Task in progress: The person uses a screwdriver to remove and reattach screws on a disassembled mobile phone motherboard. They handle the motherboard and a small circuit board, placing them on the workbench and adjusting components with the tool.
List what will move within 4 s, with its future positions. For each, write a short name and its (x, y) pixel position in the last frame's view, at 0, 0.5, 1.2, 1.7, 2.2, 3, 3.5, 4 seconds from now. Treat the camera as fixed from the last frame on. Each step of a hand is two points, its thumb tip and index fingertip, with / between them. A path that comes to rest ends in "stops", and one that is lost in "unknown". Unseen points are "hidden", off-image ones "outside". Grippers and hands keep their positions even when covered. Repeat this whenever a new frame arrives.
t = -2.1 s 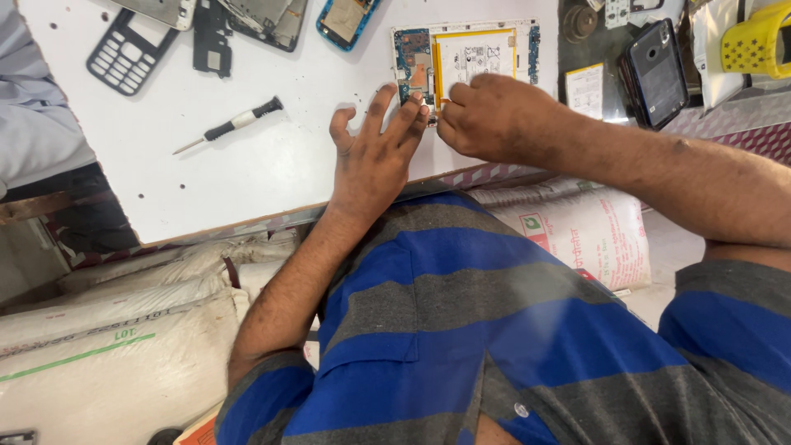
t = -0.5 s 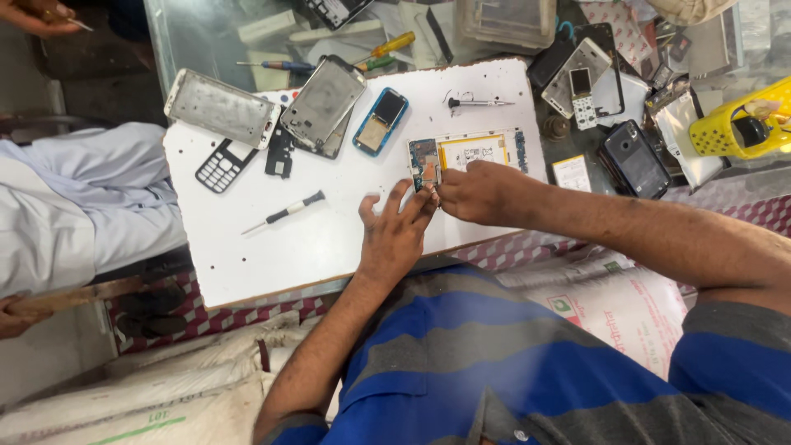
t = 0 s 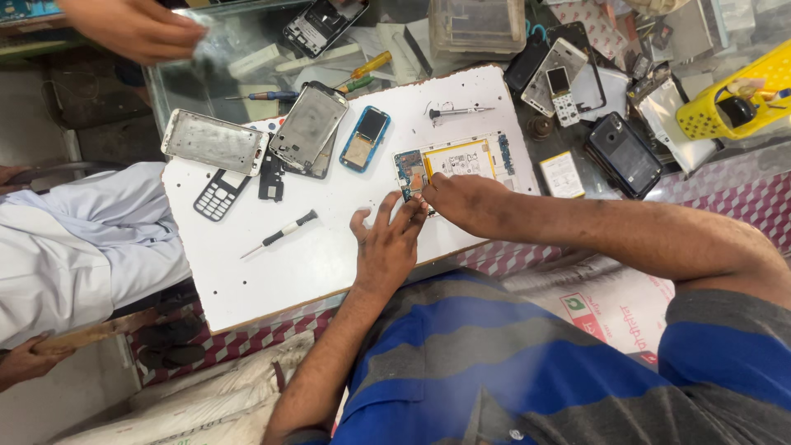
right hand: (447, 208)/(432, 196) (452, 219)/(456, 214) (449, 216)/(449, 212) (451, 216)/(436, 205) (449, 211)/(441, 202) (444, 207)/(438, 205) (447, 217)/(442, 213) (440, 213)/(446, 209)

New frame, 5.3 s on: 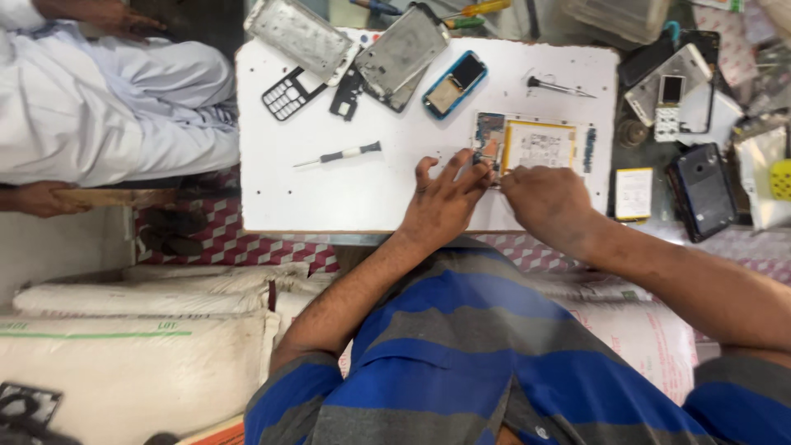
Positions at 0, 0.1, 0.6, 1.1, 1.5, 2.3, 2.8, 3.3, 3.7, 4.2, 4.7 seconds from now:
copper-colored precision screwdriver: hidden hidden (566, 179) (581, 202) (511, 191) (469, 182) (461, 178) (490, 189) (512, 195) (507, 200) (507, 201)
left hand: (473, 191)/(487, 176) (476, 193)/(485, 181) (452, 202)/(471, 184) (396, 191)/(401, 178) (389, 187)/(392, 180) (396, 186)/(395, 182) (395, 186)/(393, 182) (421, 186)/(418, 173) (465, 190)/(461, 177) (473, 197)/(468, 187) (471, 199)/(464, 191)
right hand: (521, 198)/(517, 192) (528, 196)/(520, 193) (583, 186)/(569, 179) (638, 192)/(572, 206) (496, 187)/(498, 181) (465, 183)/(464, 174) (455, 181)/(454, 172) (482, 189)/(485, 181) (503, 195)/(510, 190) (496, 200)/(502, 194) (495, 202)/(501, 197)

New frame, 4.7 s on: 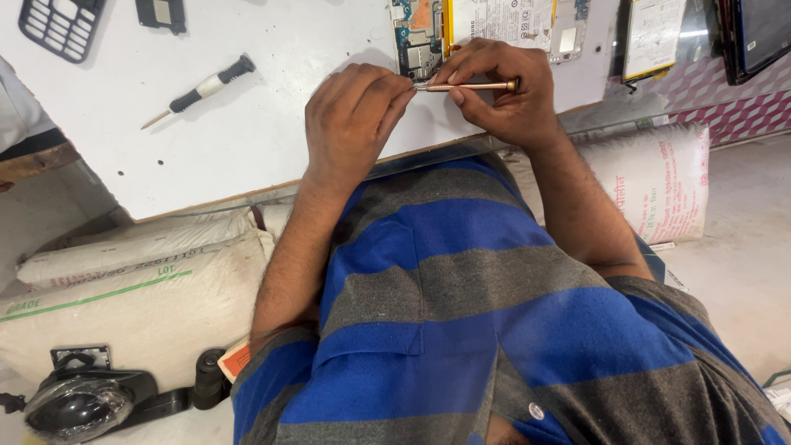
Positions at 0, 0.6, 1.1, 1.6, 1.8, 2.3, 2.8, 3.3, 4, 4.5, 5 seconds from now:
copper-colored precision screwdriver: (467, 87) (464, 89) (466, 87) (466, 81) (465, 83) (496, 46) (492, 55) (483, 62) (483, 61) (480, 62) (488, 59)
left hand: (415, 93)/(401, 85) (414, 93)/(402, 88) (415, 92)/(401, 87) (410, 87)/(399, 89) (417, 91)/(405, 90) (415, 95)/(388, 52) (421, 73)/(414, 43) (423, 73)/(414, 62) (421, 69)/(415, 55) (421, 73)/(410, 66) (424, 82)/(417, 72)
right hand: (451, 92)/(457, 81) (444, 94)/(452, 85) (447, 93)/(454, 83) (447, 91)/(446, 81) (449, 94)/(449, 83) (482, 48)/(487, 43) (485, 57)/(489, 43) (473, 63)/(480, 50) (472, 62)/(480, 50) (469, 63)/(477, 51) (475, 58)/(496, 29)

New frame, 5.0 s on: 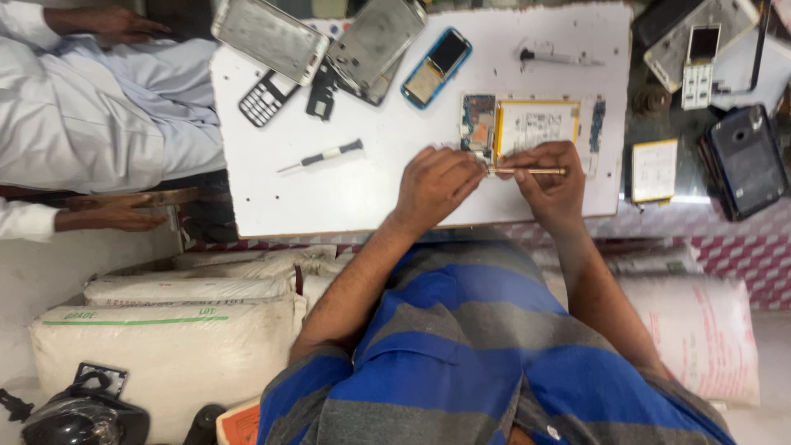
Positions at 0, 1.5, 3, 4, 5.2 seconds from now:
copper-colored precision screwdriver: (528, 171) (531, 159) (566, 139) (530, 121) (526, 112)
left hand: (482, 177)/(478, 170) (494, 176)/(486, 158) (494, 170)/(495, 144) (494, 172)/(489, 141) (490, 172)/(491, 140)
right hand: (518, 169)/(534, 153) (518, 165)/(558, 125) (552, 141)/(607, 117) (513, 124)/(552, 90) (516, 118)/(560, 81)

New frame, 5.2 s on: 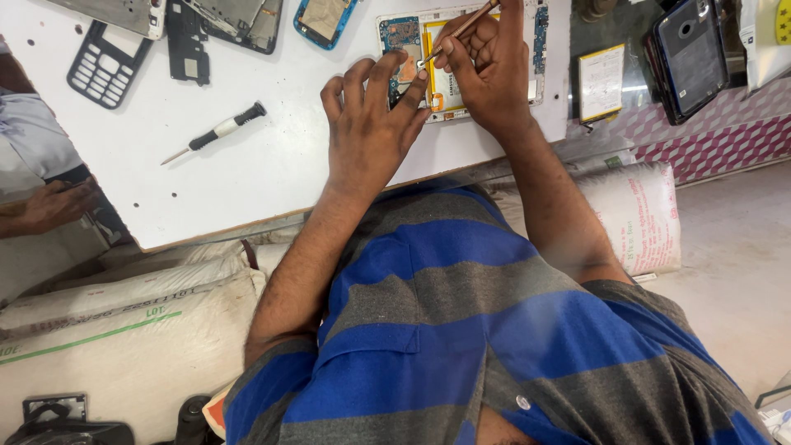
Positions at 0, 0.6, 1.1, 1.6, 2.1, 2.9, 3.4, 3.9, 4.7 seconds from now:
copper-colored precision screwdriver: (459, 31) (458, 27) (460, 26) (461, 28) (458, 36) (446, 44) (439, 50) (436, 50) hidden
right hand: (448, 40)/outside (446, 38)/outside (449, 35)/outside (448, 38)/outside (446, 43)/outside (410, 66)/(416, 26) (418, 58)/(434, 24) (431, 56)/(434, 23) (444, 58)/(438, 25)

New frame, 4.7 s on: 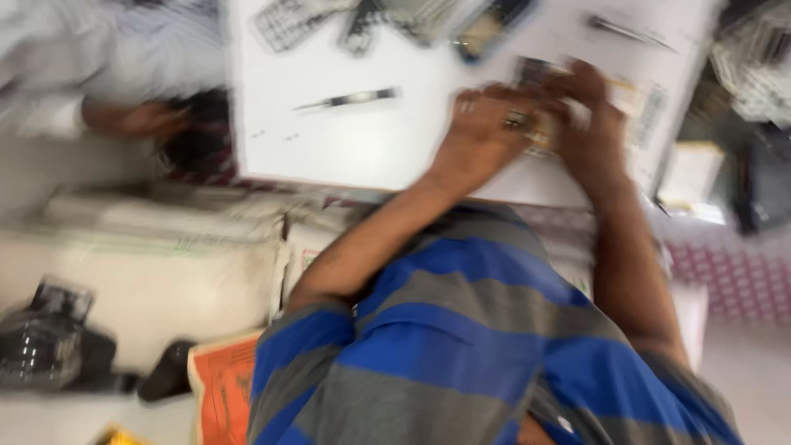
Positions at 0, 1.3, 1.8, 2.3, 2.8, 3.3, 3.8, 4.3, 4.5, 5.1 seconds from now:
left hand: (525, 145)/(535, 126) (537, 128)/(532, 107) (535, 127)/(533, 105) (546, 135)/(547, 114) (553, 141)/(560, 111) (554, 140)/(561, 108) (553, 143)/(560, 112) (571, 142)/(582, 115) (571, 149)/(580, 123) (568, 154)/(579, 132)
right hand: (558, 100)/(570, 70) (565, 87)/(589, 87) (573, 93)/(575, 86) (599, 107)/(595, 103) (591, 98)/(592, 92) (587, 99)/(586, 95) (606, 107)/(601, 104) (583, 103)/(584, 104) (570, 114)/(556, 102) (593, 133)/(607, 124)

